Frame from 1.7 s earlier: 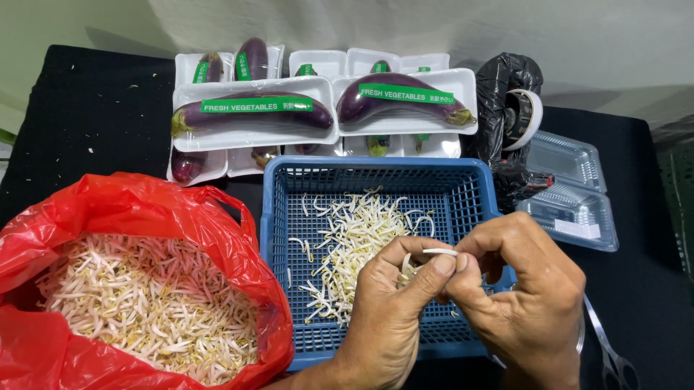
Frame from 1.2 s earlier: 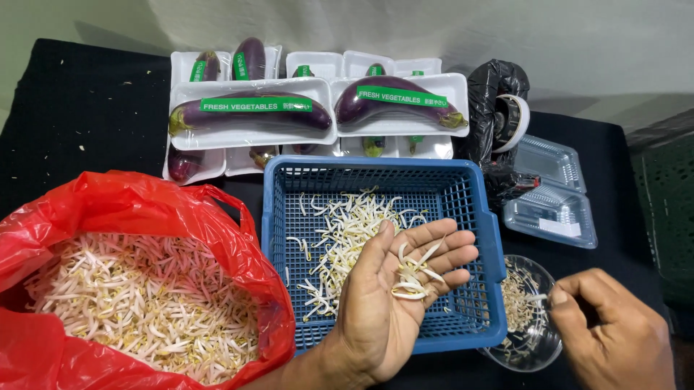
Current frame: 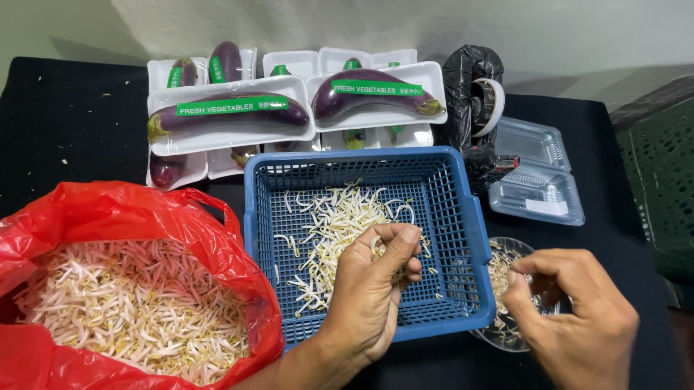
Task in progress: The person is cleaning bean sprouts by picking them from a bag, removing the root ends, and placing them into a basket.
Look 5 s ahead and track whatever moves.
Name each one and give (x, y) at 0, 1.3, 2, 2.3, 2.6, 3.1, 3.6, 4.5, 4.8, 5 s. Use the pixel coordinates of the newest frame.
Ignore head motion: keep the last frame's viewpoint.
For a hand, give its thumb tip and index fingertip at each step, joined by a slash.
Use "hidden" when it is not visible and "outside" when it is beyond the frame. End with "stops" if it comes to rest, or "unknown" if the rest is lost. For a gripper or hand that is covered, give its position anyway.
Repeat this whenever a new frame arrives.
handful of bean sprouts: (380, 251) (410, 281) (393, 254) (393, 253) (397, 256) (402, 271) (409, 278) (399, 262) stops
single bean sprout: hidden hidden hidden hidden hidden hidden (414, 256) (430, 237) (429, 240) (422, 237)
left hand: (414, 233)/(410, 232) (397, 227)/(437, 237) (424, 239)/(424, 233) (426, 239)/(424, 237) (424, 241)/(425, 241) (366, 215)/(438, 219) (384, 222)/(442, 221) (439, 247)/(441, 228) (438, 246)/(438, 240) (434, 244)/(435, 245)
right hand: (515, 270)/(516, 270) (424, 259)/(415, 240) (444, 233)/(446, 240) (432, 236)/(439, 238) (439, 234)/(441, 248) (534, 303)/(527, 275) (428, 261)/(425, 247) (446, 234)/(450, 241) (437, 240)/(446, 247) (440, 243)/(444, 248)

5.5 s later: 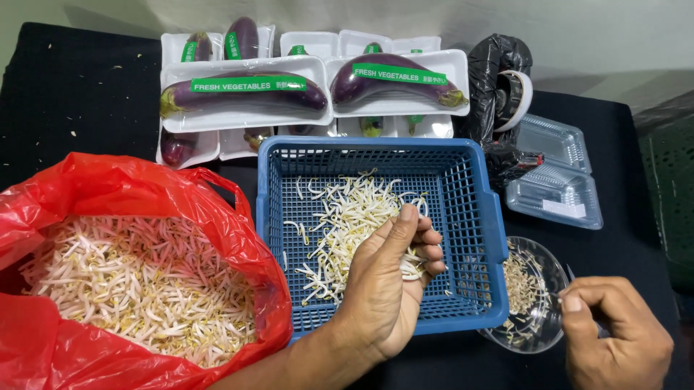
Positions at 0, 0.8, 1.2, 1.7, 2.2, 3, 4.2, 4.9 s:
handful of bean sprouts: (411, 263) (425, 280) (427, 281) (419, 275) (408, 259) (403, 260) (418, 266) (418, 264)
single bean sprout: hidden hidden hidden (447, 231) (445, 230) (434, 226) hidden hidden
left hand: (409, 209)/(424, 224) (411, 223)/(448, 240) (415, 224)/(440, 248) (413, 221)/(455, 223) (454, 241)/(446, 233) (441, 235)/(442, 236) (461, 255)/(468, 255) (473, 258)/(475, 244)
right hand: (570, 287)/(561, 305) (450, 262)/(430, 242) (449, 269)/(436, 237) (459, 244)/(458, 232) (460, 245)/(455, 238) (484, 239)/(483, 245) (472, 243)/(470, 252) (466, 241)/(454, 240)

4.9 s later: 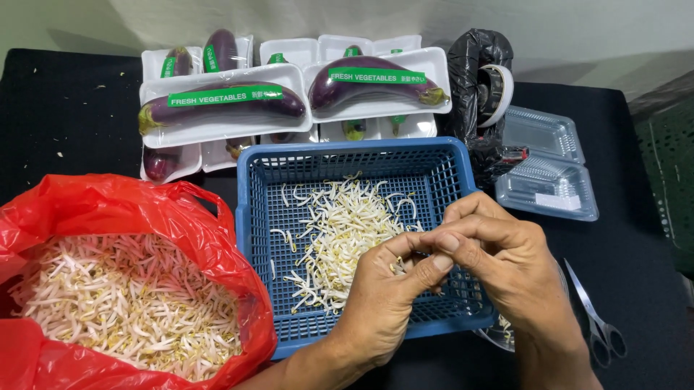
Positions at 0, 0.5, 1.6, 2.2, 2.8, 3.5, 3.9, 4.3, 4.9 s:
handful of bean sprouts: (397, 266) (393, 264) (394, 260) (398, 274) (396, 266) (403, 273) (382, 258) stops
single bean sprout: hidden hidden hidden hidden (411, 269) (431, 244) (418, 236) (425, 243) hidden
left hand: (450, 258)/(453, 243) (446, 245)/(449, 242) (436, 248)/(432, 241) (341, 209)/(437, 206) (355, 210)/(431, 208) (420, 248)/(433, 230) (429, 239)/(429, 233) (446, 251)/(443, 256) (374, 210)/(419, 215)
right hand: (442, 240)/(430, 240) (441, 236)/(412, 226) (436, 242)/(444, 247) (527, 299)/(523, 274) (429, 284)/(427, 272) (453, 237)/(449, 241) (437, 243)/(444, 230) (463, 246)/(461, 258) (504, 304)/(501, 278)

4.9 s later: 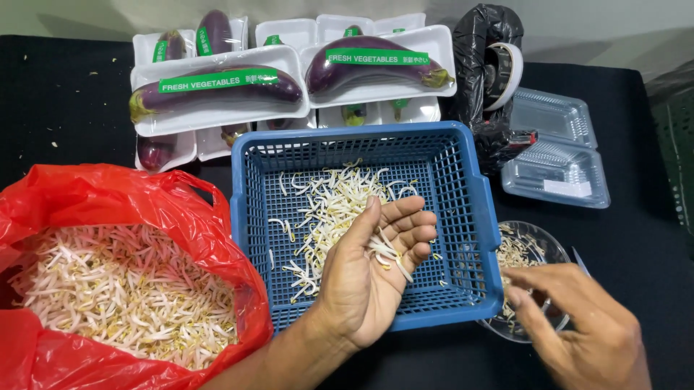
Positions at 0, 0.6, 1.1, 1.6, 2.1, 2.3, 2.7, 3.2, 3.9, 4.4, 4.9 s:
handful of bean sprouts: (386, 251) (380, 247) (395, 259) (400, 259) (403, 264) (405, 267) (407, 270) (407, 267) (402, 268) (402, 269) (391, 257)
single bean sprout: (403, 270) (417, 259) (451, 244) (449, 243) (443, 257) (422, 231) hidden hidden hidden hidden hidden
single bean sprout: hidden hidden hidden hidden hidden hidden hidden hidden hidden (444, 241) (422, 233)
left hand: (374, 198)/(421, 204) (362, 195)/(410, 192) (452, 247)/(459, 244) (451, 247)/(453, 240) (438, 242)/(446, 239) (408, 221)/(427, 234) (368, 210)/(450, 215) (364, 212)/(442, 198) (367, 206)/(443, 193) (397, 219)/(437, 211) (439, 238)/(435, 231)
right hand: (508, 296)/(506, 269) (428, 267)/(430, 260) (455, 250)/(451, 256) (451, 255)/(451, 257) (449, 252)/(449, 261) (541, 266)/(524, 284) (548, 284)/(547, 282) (420, 269)/(429, 270) (412, 271)/(415, 268) (449, 248)/(445, 238) (441, 236)/(447, 229)

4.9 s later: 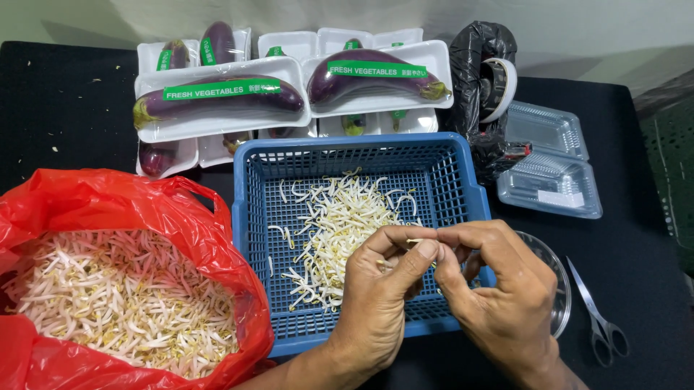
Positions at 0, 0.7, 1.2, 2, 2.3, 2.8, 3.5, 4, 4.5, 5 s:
handful of bean sprouts: (387, 264) (395, 274) (401, 282) (397, 257) (401, 264) (389, 259) (395, 280) (406, 279) (414, 287) (404, 286)
single bean sprout: hidden hidden hidden (448, 248) (450, 246) (425, 233) hidden hidden hidden hidden
single bean sprout: hidden hidden hidden hidden hidden hidden hidden (403, 256) (411, 258) (449, 243)
left hand: (434, 246)/(430, 239) (356, 212)/(437, 220) (358, 214)/(447, 214) (441, 255)/(447, 239) (450, 254)/(452, 251) (433, 242)/(432, 231) (397, 221)/(420, 232) (355, 209)/(455, 213) (371, 212)/(454, 212) (411, 240)/(448, 232)
right hand: (436, 244)/(441, 237) (527, 269)/(529, 289) (427, 306)/(429, 274) (463, 242)/(460, 249) (460, 239)/(455, 250) (436, 253)/(435, 256) (454, 243)/(454, 258) (544, 300)/(538, 302) (425, 285)/(424, 260) (454, 251)/(454, 248)

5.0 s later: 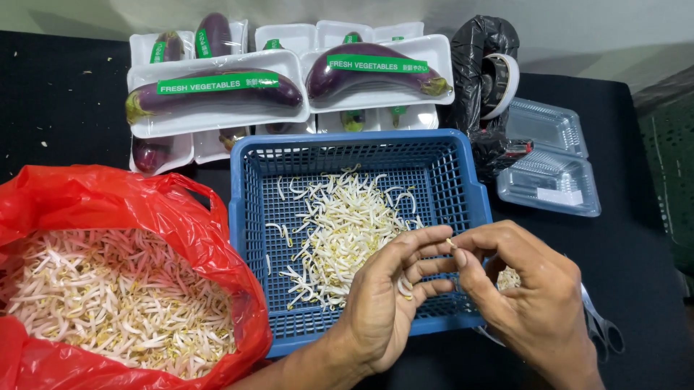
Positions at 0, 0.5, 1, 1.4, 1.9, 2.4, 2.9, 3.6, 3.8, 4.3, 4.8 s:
handful of bean sprouts: (404, 286) (392, 270) (397, 273) (400, 275) hidden hidden hidden hidden hidden hidden hidden
single bean sprout: (451, 244) (428, 243) (429, 239) hidden hidden hidden hidden hidden hidden hidden hidden
single bean sprout: hidden hidden hidden hidden hidden (442, 237) (420, 234) hidden hidden hidden hidden
single bean sprout: hidden hidden hidden hidden hidden hidden hidden (412, 294) (407, 293) (444, 260) hidden
left hand: (412, 239)/(449, 232) (438, 248)/(438, 240) (448, 248)/(443, 252) (348, 204)/(441, 204) (355, 206)/(440, 205) (440, 246)/(441, 245) (438, 240)/(440, 245) (370, 213)/(459, 215) (371, 213)/(446, 202) (455, 265)/(451, 257) (443, 258)/(459, 241)
right hand: (457, 252)/(456, 249) (447, 245)/(447, 248) (464, 257)/(470, 279) (545, 289)/(544, 274) (399, 280)/(399, 267) (449, 236)/(452, 233) (458, 242)/(457, 257) (430, 298)/(425, 273) (420, 289)/(417, 276) (457, 262)/(464, 253) (528, 255)/(524, 268)

